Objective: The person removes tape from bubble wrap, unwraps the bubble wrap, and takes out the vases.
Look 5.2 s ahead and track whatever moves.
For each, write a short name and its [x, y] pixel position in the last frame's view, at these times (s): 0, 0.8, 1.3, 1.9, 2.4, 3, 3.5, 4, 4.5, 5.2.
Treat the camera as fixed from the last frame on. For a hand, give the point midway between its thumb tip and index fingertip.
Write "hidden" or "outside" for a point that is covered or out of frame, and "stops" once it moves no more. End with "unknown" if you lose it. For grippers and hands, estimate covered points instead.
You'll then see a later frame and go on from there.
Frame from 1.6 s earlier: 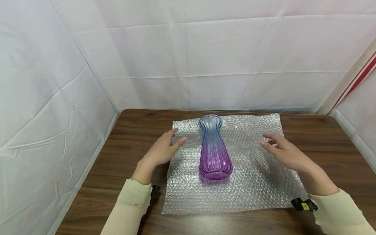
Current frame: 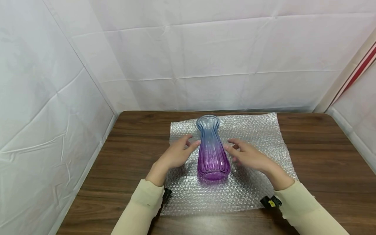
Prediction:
blue and purple glass vase: [211, 151] [211, 151] [212, 150] [212, 150] [211, 147] [210, 143] [209, 140] [208, 139] [206, 137] [202, 134]
left hand: [198, 137] [204, 138] [207, 137] [208, 138] [210, 134] [207, 133] [208, 132] [207, 132] [201, 134] [201, 135]
right hand: [226, 142] [219, 141] [218, 141] [218, 141] [218, 137] [216, 134] [216, 134] [215, 133] [211, 134] [204, 134]

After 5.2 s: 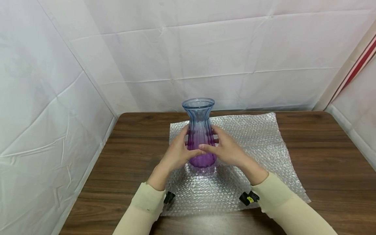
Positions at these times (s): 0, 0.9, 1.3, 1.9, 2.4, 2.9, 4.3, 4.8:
blue and purple glass vase: [200, 134] [193, 131] [190, 129] [184, 128] [179, 126] [176, 125] [161, 119] [159, 118]
left hand: [200, 136] [191, 134] [188, 133] [184, 133] [180, 131] [177, 130] [163, 124] [161, 123]
right hand: [203, 134] [197, 131] [194, 130] [190, 130] [185, 128] [183, 127] [173, 124] [170, 124]

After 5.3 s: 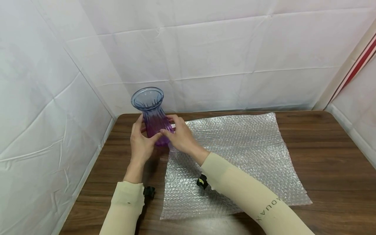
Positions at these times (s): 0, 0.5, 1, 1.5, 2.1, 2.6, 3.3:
blue and purple glass vase: [154, 117] [150, 116] [148, 116] [146, 116] [143, 117] [142, 117] [140, 115]
left hand: [156, 122] [152, 122] [151, 121] [149, 121] [147, 121] [145, 122] [143, 121]
right hand: [166, 123] [166, 121] [168, 123] [165, 124] [162, 125] [161, 126] [159, 127]

